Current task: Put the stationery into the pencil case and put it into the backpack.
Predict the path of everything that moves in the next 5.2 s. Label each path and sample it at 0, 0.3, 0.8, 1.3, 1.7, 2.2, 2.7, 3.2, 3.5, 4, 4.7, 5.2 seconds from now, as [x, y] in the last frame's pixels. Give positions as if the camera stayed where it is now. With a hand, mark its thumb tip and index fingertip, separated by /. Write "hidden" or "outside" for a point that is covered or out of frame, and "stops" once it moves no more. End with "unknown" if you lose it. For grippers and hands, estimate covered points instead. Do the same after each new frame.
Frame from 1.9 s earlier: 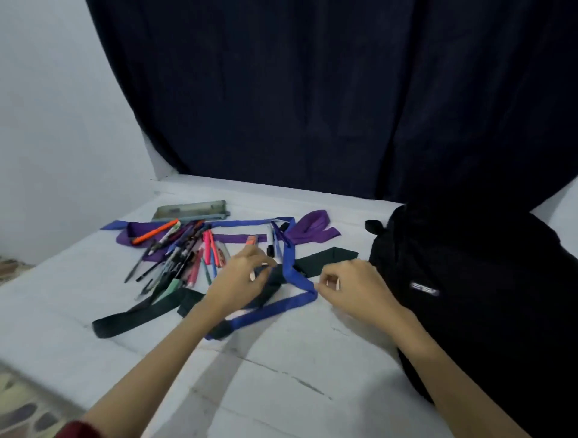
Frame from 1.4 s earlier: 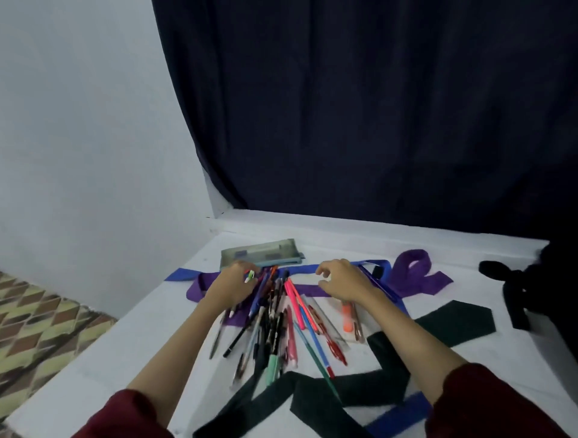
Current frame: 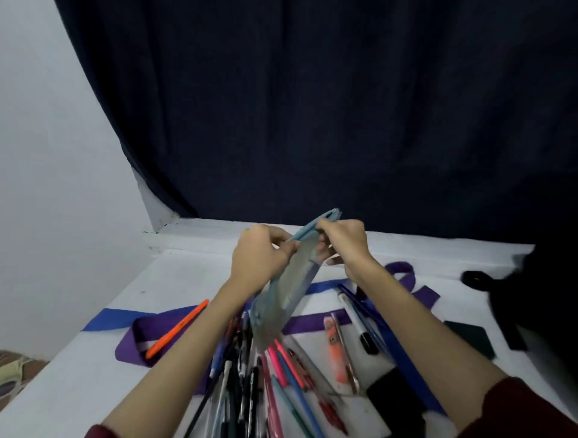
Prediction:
mesh pencil case with blue zipper: [289, 280] [365, 345] [446, 389] [400, 374] [375, 356] [344, 341] [345, 337] [332, 329] [314, 321] [326, 321] [326, 323] [326, 329]
dark purple pen: [359, 305] [359, 305] [359, 305] [359, 305] [359, 305] [359, 305] [359, 305] [359, 305] [359, 305] [377, 280] [363, 295] [332, 291]
left hand: [297, 238]/[297, 247] [363, 292]/[367, 303] [465, 411]/[397, 317] [369, 334]/[392, 344] [381, 363]/[360, 321] [348, 327]/[319, 291] [336, 312]/[328, 300] [333, 324]/[320, 308] [323, 332]/[311, 313] [330, 321]/[305, 290] [314, 313]/[310, 292] [318, 310]/[308, 294]
right hand: [316, 226]/[319, 235] [397, 277]/[400, 280] [412, 300]/[412, 299] [394, 312]/[414, 305] [370, 315]/[371, 315] [345, 305]/[344, 306] [361, 299]/[337, 287] [362, 289]/[350, 268] [375, 300]/[371, 303] [373, 300]/[387, 307] [374, 315]/[376, 318] [347, 314]/[345, 324]

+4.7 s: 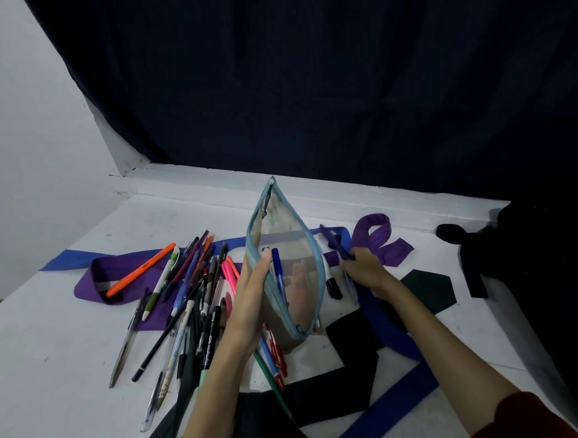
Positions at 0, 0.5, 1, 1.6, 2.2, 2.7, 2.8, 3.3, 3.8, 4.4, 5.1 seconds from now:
mesh pencil case with blue zipper: [285, 262] [287, 270] [274, 269] [258, 262] [268, 263] [257, 262] [246, 261] [232, 260] [241, 262] [284, 270] [280, 271]
dark purple pen: [336, 244] [295, 232] [276, 264] hidden hidden hidden hidden hidden hidden hidden hidden
light blue pen: [344, 269] [316, 263] [277, 281] hidden hidden hidden hidden hidden hidden hidden hidden
white marker with black cap: [330, 278] hidden hidden [324, 269] [325, 216] [254, 270] [245, 268] [232, 266] [238, 268] [281, 271] [278, 274]
silver pen: [311, 297] [311, 297] [311, 297] [311, 297] [311, 297] [311, 297] [311, 297] [314, 283] [314, 262] [286, 210] [263, 253]
pale orange highlighter: [300, 296] [300, 296] [300, 296] [300, 296] [300, 296] [300, 296] [300, 296] [300, 296] [306, 283] [281, 247] hidden
left hand: [273, 252]/[273, 233] [278, 249]/[274, 237] [264, 248]/[277, 245] [256, 259]/[234, 233] [262, 257]/[244, 235] [247, 254]/[241, 238] [235, 253]/[231, 235] [223, 251]/[219, 233] [229, 253]/[224, 232] [271, 255]/[276, 246] [267, 257]/[273, 250]
right hand: [345, 263]/[345, 266] [307, 253]/[305, 264] [277, 245]/[288, 254] [319, 268]/[334, 270] [317, 216]/[317, 229] [305, 212]/[305, 227] [319, 236]/[319, 246] [304, 272]/[319, 279] [298, 269]/[313, 278] [272, 236]/[292, 238] [290, 230]/[281, 232]

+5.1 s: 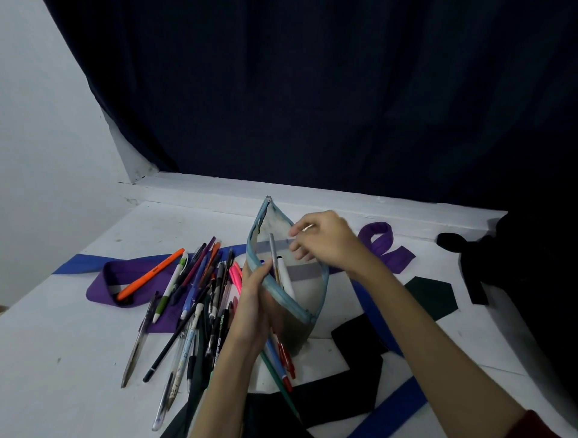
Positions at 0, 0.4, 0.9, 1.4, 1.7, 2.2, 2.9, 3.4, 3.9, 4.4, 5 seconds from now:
mesh pencil case with blue zipper: [287, 275] [266, 269] [257, 270] [275, 274] [260, 289] [194, 293] [167, 278] [200, 271] [229, 276] [224, 274] [180, 267]
white marker with black cap: [285, 278] [268, 274] [259, 274] [276, 279] [260, 292] [208, 297] [173, 283] [202, 277] [231, 275] [227, 273] [188, 272]
silver pen: [274, 256] [255, 253] [246, 254] [263, 254] [235, 277] [183, 294] [146, 269] [175, 259] hidden hidden hidden
small black eraser: hidden [337, 243] [330, 243] [285, 241] [277, 308] [216, 314] [185, 298] [213, 294] [245, 292] [241, 292] [200, 285]
red pen: [283, 349] [283, 349] [283, 349] [283, 349] [283, 349] [283, 349] [249, 299] [288, 257] [238, 217] [223, 242] [162, 257]
neon pink pencil: hidden hidden hidden hidden hidden [259, 312] [241, 304] [271, 265] [241, 252] [215, 259] hidden
left hand: [276, 261]/[280, 255] [253, 258]/[257, 249] [244, 257]/[249, 249] [262, 259]/[271, 251] [245, 271]/[258, 257] [178, 274]/[196, 261] [156, 260]/[168, 261] [185, 255]/[205, 248] [212, 257]/[232, 252] [209, 258]/[230, 252] [165, 251]/[186, 251]
right hand: [298, 235]/[289, 238] [338, 249]/[332, 244] [322, 244]/[328, 237] [273, 254]/[282, 232] [297, 222]/[299, 225] [274, 323]/[291, 328] [248, 302]/[259, 309] [277, 266]/[276, 272] [245, 251]/[250, 260] [235, 250]/[234, 251] [268, 316]/[278, 323]

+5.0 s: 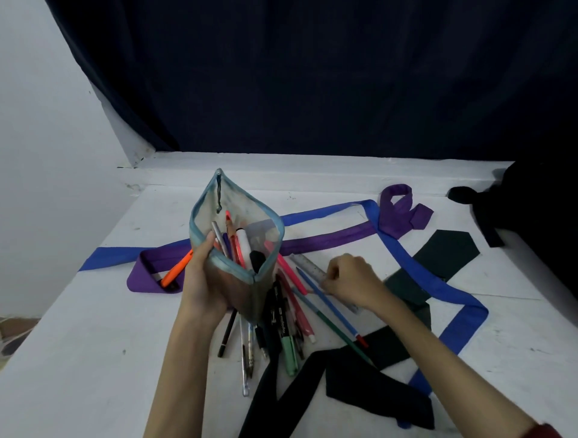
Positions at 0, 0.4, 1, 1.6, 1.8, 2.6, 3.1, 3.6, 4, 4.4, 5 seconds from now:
mesh pencil case with blue zipper: [237, 246] [242, 250] [250, 257] [303, 269] [297, 269] [303, 267] [272, 260] [232, 267] [238, 267] [265, 265] [207, 265]
white marker with black cap: [245, 249] [250, 253] [255, 260] [309, 268] [309, 266] [307, 262] [276, 256] hidden hidden hidden hidden
small black eraser: [257, 261] [263, 267] [269, 275] [322, 283] [318, 282] [321, 278] [290, 275] [252, 279] [256, 280] [281, 281] [228, 275]
red pen: [231, 237] [238, 241] [243, 246] hidden hidden hidden hidden hidden hidden hidden hidden
blue pencil with red end: [331, 307] [338, 289] [344, 274] [330, 208] [329, 248] [344, 250] [270, 250] [232, 258] [235, 254] [266, 264] [208, 260]
green pencil: [334, 329] [334, 329] [344, 306] [306, 204] [307, 245] [288, 241] [256, 246] [219, 250] [223, 249] [250, 246] hidden
clear ruler: [318, 275] [318, 275] [318, 275] [318, 275] [318, 275] [318, 275] [318, 275] [321, 279] [331, 243] [270, 246] [189, 249]
left hand: [219, 232]/[239, 230] [224, 234]/[243, 229] [232, 242]/[245, 235] [283, 246]/[303, 249] [278, 246]/[302, 250] [286, 242]/[306, 247] [250, 244]/[273, 242] [212, 250]/[235, 246] [217, 248]/[239, 244] [244, 244]/[263, 238] [188, 251]/[207, 243]
right hand: [321, 282]/[331, 287] [323, 280]/[332, 281] [332, 279]/[340, 288] [298, 208]/[295, 200] [308, 240]/[286, 232] [320, 239]/[323, 247] [292, 200]/[293, 210] [313, 274]/[327, 272] [318, 219]/[322, 237] [265, 229]/[271, 237] [288, 249]/[295, 257]

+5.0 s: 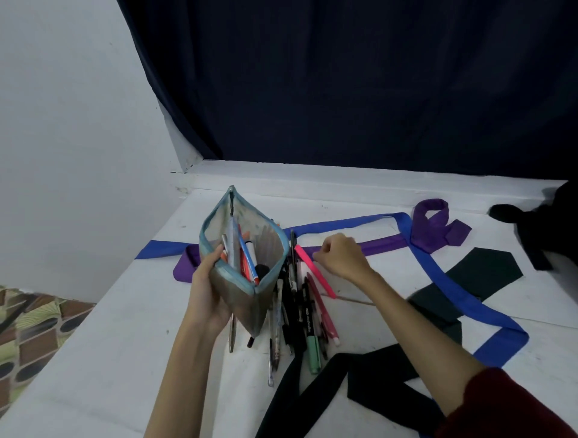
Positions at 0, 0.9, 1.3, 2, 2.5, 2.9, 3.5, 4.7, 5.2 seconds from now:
mesh pencil case with blue zipper: [244, 260] [252, 266] [269, 268] [316, 275] [295, 275] [238, 275] [248, 275] [269, 276] [295, 275]
small black eraser: [262, 271] [270, 281] [284, 284] [333, 291] [312, 288] hidden hidden hidden hidden
blue pencil with red end: [247, 254] [253, 260] [268, 261] [317, 269] [297, 270] [242, 270] [248, 266] [268, 269] hidden
clear ruler: [233, 242] [240, 253] [254, 253] [309, 260] hidden hidden hidden hidden hidden
bright pink highlighter: [315, 271] [324, 285] [355, 246] [353, 247] [281, 259] [224, 262] [232, 262] [253, 260] [286, 256]
pink pen with white tip: [323, 312] [325, 318] [351, 276] [302, 262] hidden hidden hidden hidden hidden
black marker with mint cap: [311, 334] [311, 334] [311, 334] [311, 334] [311, 334] [311, 334] [311, 334] [349, 240] [304, 269]
grey and beige pen: hidden hidden hidden hidden hidden [322, 332] [324, 319] [386, 214] [312, 241]
left hand: [228, 247]/[246, 240] [234, 252]/[251, 251] [250, 250]/[269, 246] [298, 255]/[312, 252] [278, 256]/[291, 251] [221, 261]/[237, 256] [230, 259]/[242, 256] [251, 257]/[264, 255] [280, 252]/[294, 248]
right hand: [317, 254]/[324, 262] [318, 299]/[329, 300] [341, 257]/[346, 265] [332, 241]/[330, 244] [292, 237]/[293, 237] [317, 292]/[325, 299] [304, 302]/[326, 298] [354, 211]/[359, 209] [319, 267]/[299, 263]

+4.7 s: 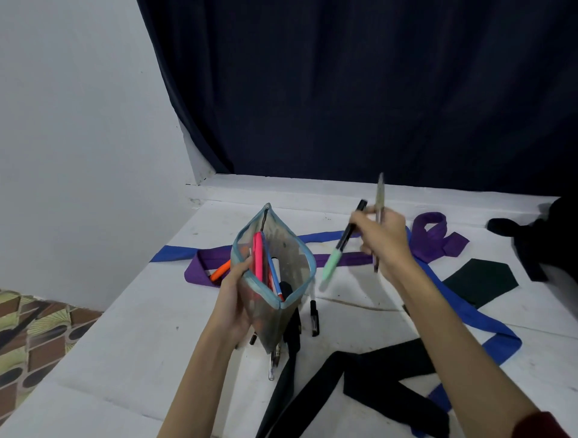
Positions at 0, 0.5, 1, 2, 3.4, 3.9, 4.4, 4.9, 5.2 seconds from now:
mesh pencil case with blue zipper: [273, 275] [297, 276] [301, 277] [240, 270] [270, 257] [282, 257] [252, 261] [230, 267] [232, 266]
bright pink highlighter: [258, 256] [286, 254] [286, 254] [225, 256] [255, 239] [268, 239] [238, 247] [214, 252] [218, 251]
black marker with mint cap: [344, 240] [304, 265] [304, 264] [245, 258] hidden hidden [259, 246] [236, 252] [238, 252]
grey and beige pen: [378, 219] [312, 243] [310, 237] [232, 252] [262, 238] [275, 238] hidden hidden hidden
clear pen with black grip: [313, 312] hidden hidden [320, 297] [287, 221] [297, 221] [250, 253] [227, 260] [230, 260]
slim black pen: hidden hidden hidden [296, 261] [277, 249] [290, 257] hidden hidden hidden
grey gel pen: hidden hidden hidden hidden hidden hidden [295, 282] [295, 277] [302, 260]
left hand: [257, 257]/[268, 256] [283, 253]/[296, 251] [284, 258]/[295, 252] [230, 266]/[240, 256] [259, 246]/[270, 241] [269, 246]/[279, 241] [238, 254]/[246, 248] [218, 259]/[225, 251] [221, 259]/[229, 250]
right hand: [351, 217]/[355, 216] [318, 267]/[300, 263] [318, 245]/[311, 242] [308, 283]/[320, 283] [271, 234]/[279, 240] [289, 211]/[289, 223] [287, 207]/[288, 219] [286, 268]/[300, 270] [300, 254]/[310, 257]

